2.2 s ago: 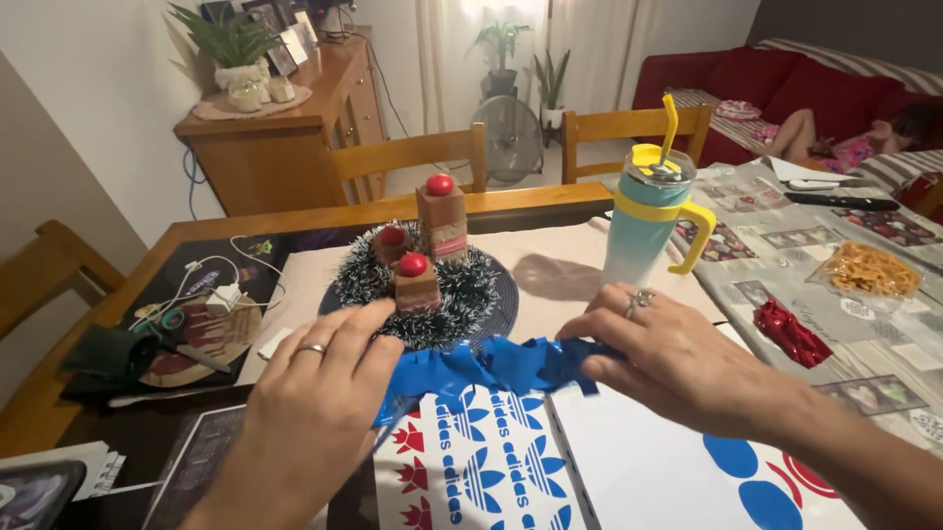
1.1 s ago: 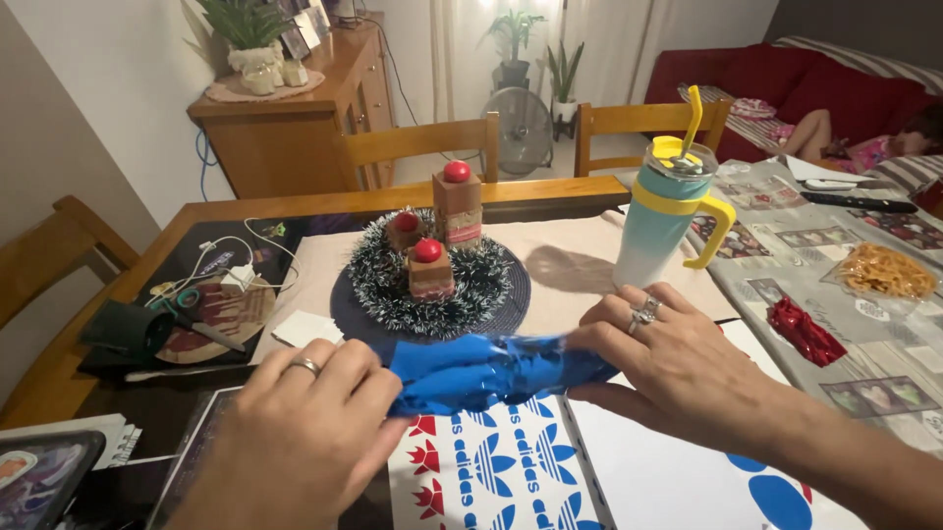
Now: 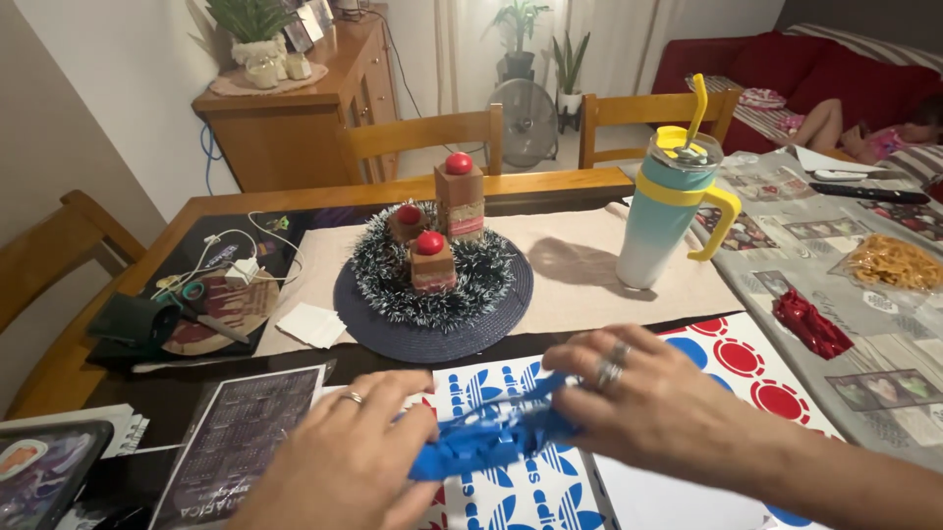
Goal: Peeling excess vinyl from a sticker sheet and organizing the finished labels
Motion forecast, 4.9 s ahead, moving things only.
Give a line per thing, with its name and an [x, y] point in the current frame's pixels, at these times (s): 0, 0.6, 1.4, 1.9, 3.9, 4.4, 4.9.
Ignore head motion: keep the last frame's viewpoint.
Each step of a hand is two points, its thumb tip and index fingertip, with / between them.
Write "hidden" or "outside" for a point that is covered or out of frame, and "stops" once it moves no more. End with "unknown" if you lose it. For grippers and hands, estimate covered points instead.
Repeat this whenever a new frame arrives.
crumpled blue vinyl scrap: [494, 437] [485, 443] [504, 485] [491, 482] [798, 327] [776, 314] [829, 344]
left hand: [431, 485]/[427, 425] [464, 488]/[456, 432] [475, 512]/[454, 467] [428, 496]/[397, 487] unknown
right hand: [553, 435]/[553, 400] [558, 441]/[531, 377] [526, 484]/[502, 454] [546, 477]/[514, 436] [830, 365]/[835, 346] [784, 336]/[793, 307] [736, 400]/[758, 357]

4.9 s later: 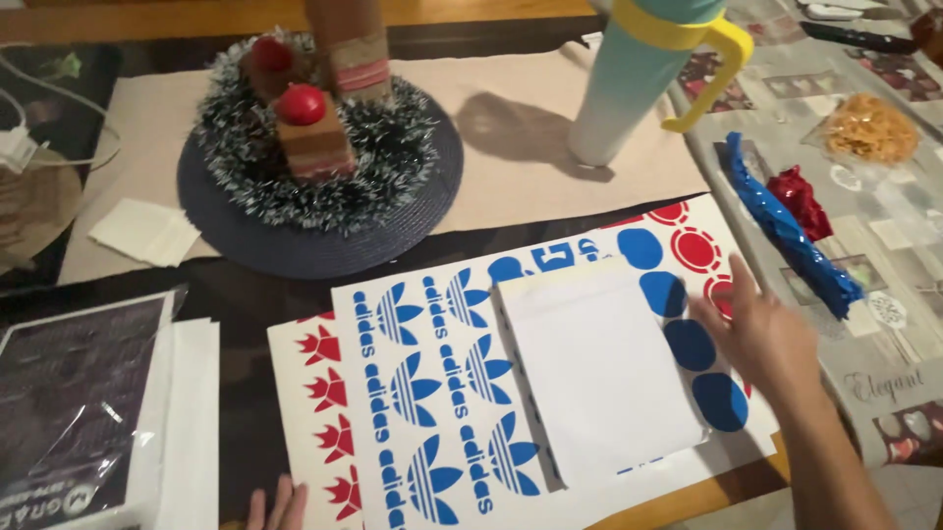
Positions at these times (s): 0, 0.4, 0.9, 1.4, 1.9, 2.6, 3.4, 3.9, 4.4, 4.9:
white notepad: [598, 368] [598, 368] [598, 368] [577, 382] [594, 393] outside outside [712, 497] [716, 487] [729, 494]
blue logo sticker sheet: [494, 383] [494, 383] [494, 383] [494, 383] [494, 383] [494, 383] [494, 383] [494, 383] [526, 386] [552, 401]
red logo sticker sheet: [700, 258] [700, 258] [700, 258] [700, 258] [700, 258] [700, 258] [700, 258] [700, 258] [700, 258] [733, 327]
left hand: [353, 527]/[297, 489] [359, 513]/[312, 457] [348, 526]/[333, 451] [358, 519]/[334, 452] [357, 518]/[334, 450] [342, 514]/[284, 437] unknown
right hand: [694, 300]/[726, 249] [612, 374]/[664, 314] [621, 337]/[633, 284] [551, 276]/[554, 269] [597, 261]/[600, 264] outside outside/[708, 447] [764, 514]/[765, 468] [767, 507]/[762, 478] [780, 523]/[772, 488]

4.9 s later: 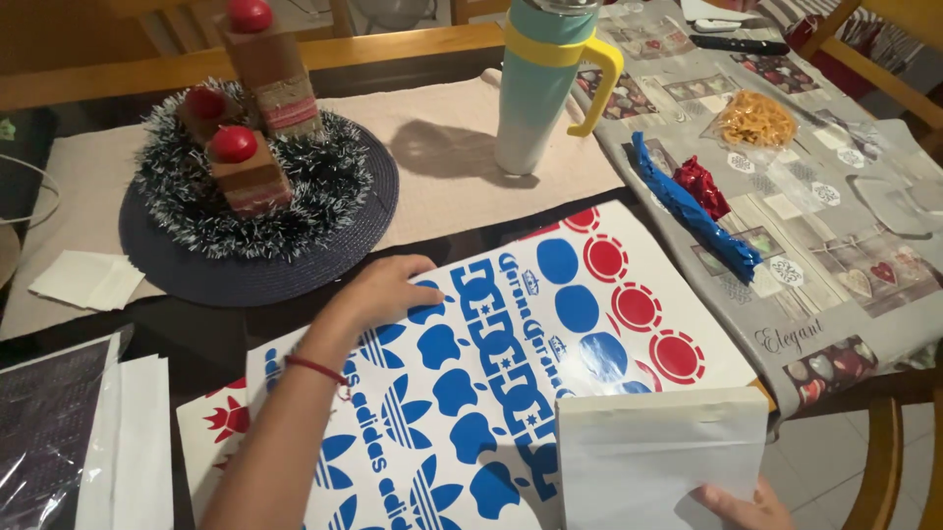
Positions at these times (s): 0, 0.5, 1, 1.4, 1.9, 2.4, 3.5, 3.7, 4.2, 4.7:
white notepad: [660, 464] [648, 474] [667, 468] [706, 409] [663, 322] [660, 308] stops
blue logo sticker sheet: [457, 390] [382, 350] [408, 335] [414, 365] [425, 374] [427, 375] [434, 420] [428, 388] [432, 361] [432, 361]
red logo sticker sheet: [634, 305] [510, 175] [466, 164] [462, 188] [457, 194] [455, 192] [439, 228] stops
tinsel centerpiece with round navy mat: [255, 181] [255, 181] [255, 181] [255, 181] [255, 181] [255, 181] [255, 181] [255, 181] [281, 182] [280, 189]
left hand: [440, 293]/[439, 292] [311, 267]/[314, 260] [306, 275]/[314, 267] [341, 330]/[331, 312] [327, 325]/[327, 315] [324, 328]/[322, 310] [330, 468]/[289, 394] [293, 388]/[282, 359] [160, 206]/[151, 213] [137, 167]/[137, 189]
right hand: [704, 483]/[701, 453] [702, 500]/[690, 463] [722, 489]/[721, 451] [757, 397]/[738, 379] [696, 311]/[702, 304] [545, 391]/[543, 336] outside/[493, 497] [488, 488]/[470, 431] [410, 253]/[420, 206] [409, 250]/[421, 210]

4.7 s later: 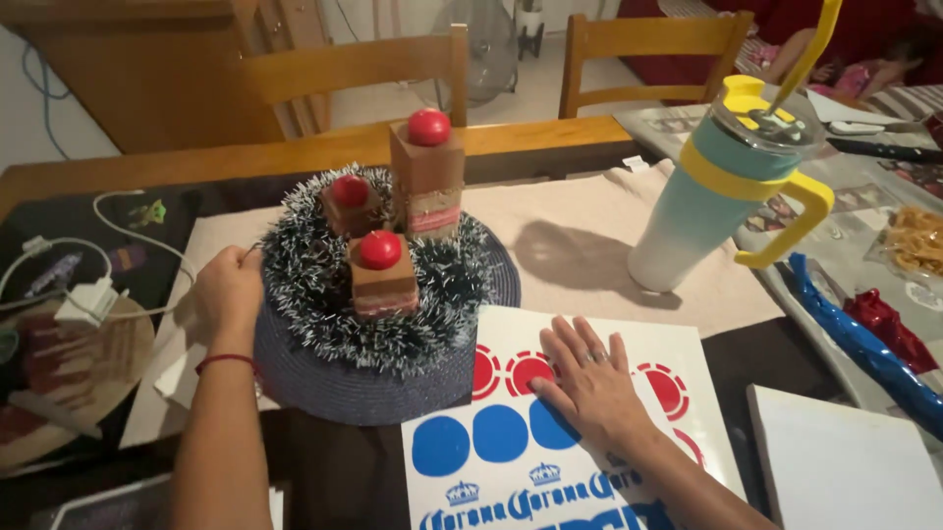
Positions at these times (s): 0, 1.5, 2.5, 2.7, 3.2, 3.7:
blue logo sticker sheet: [538, 493] outside outside outside outside [510, 485]
red logo sticker sheet: [582, 368] [558, 348] [551, 336] [554, 335] [556, 337] [373, 518]
tinsel centerpiece with round navy mat: [385, 280] [300, 280] stops
left hand: [253, 250]/[248, 270] [424, 434]/[412, 382] [435, 414]/[443, 380] [448, 397]/[459, 367] [453, 395]/[461, 366] [405, 337]/[405, 312]
right hand: [533, 380]/[543, 328] [548, 349]/[554, 319] [548, 350]/[551, 312] [552, 348]/[551, 310] [550, 341]/[544, 307] [479, 299]/[449, 248]

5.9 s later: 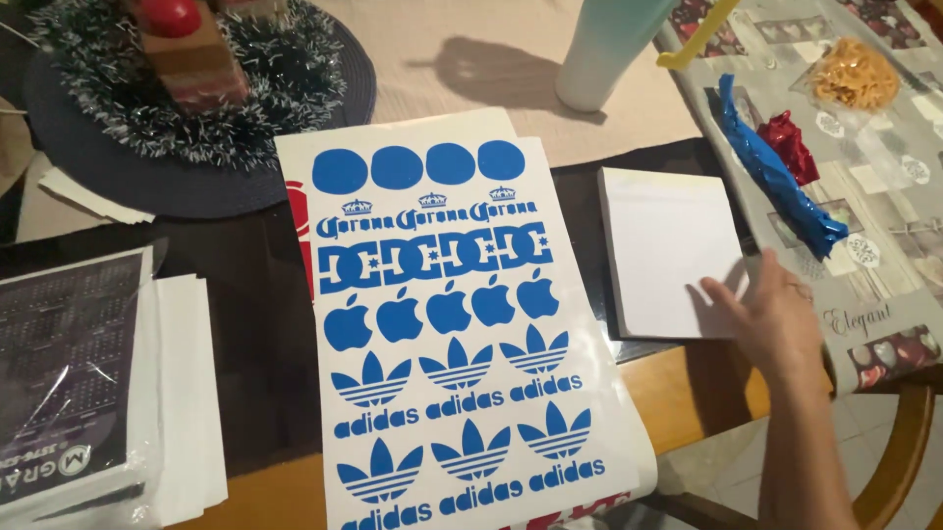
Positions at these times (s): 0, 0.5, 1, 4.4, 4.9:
white notepad: [673, 253] [673, 253] [720, 232] [455, 273] [455, 273]
teal tumbler with yellow handle: [616, 41] [616, 41] [616, 41] [537, 465] [539, 473]
right hand: [706, 281]/[759, 256] [635, 324]/[620, 272] [792, 235]/[805, 202] [686, 341]/[627, 391] [709, 344]/[638, 393]

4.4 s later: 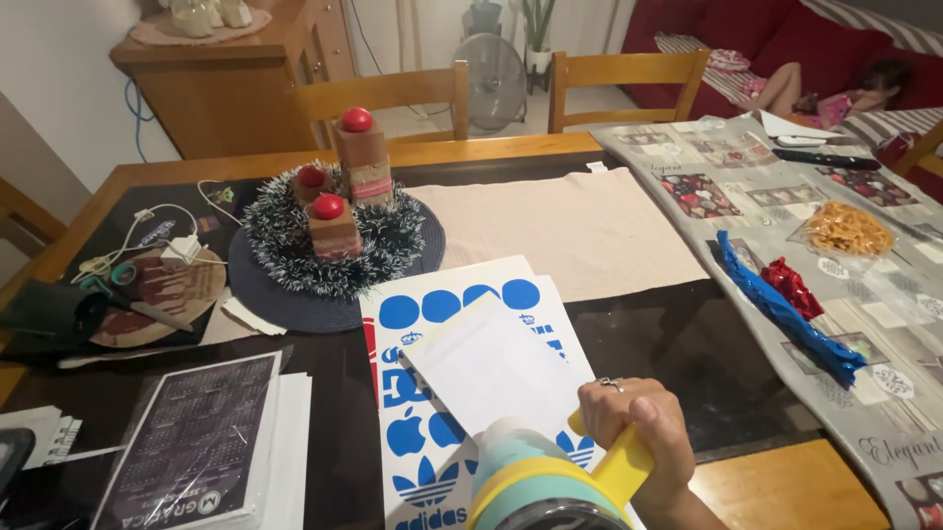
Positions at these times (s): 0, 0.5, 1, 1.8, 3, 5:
white notepad: [494, 375] [494, 375] [494, 375] [494, 375] [494, 375] [474, 384]
teal tumbler with yellow handle: [538, 486] [537, 484] [556, 469] [657, 241] [624, 187] [624, 187]
right hand: [636, 400]/[613, 452] [645, 398]/[619, 451] [665, 385]/[637, 440] [756, 199]/[729, 199] [653, 264]/[647, 271] unknown

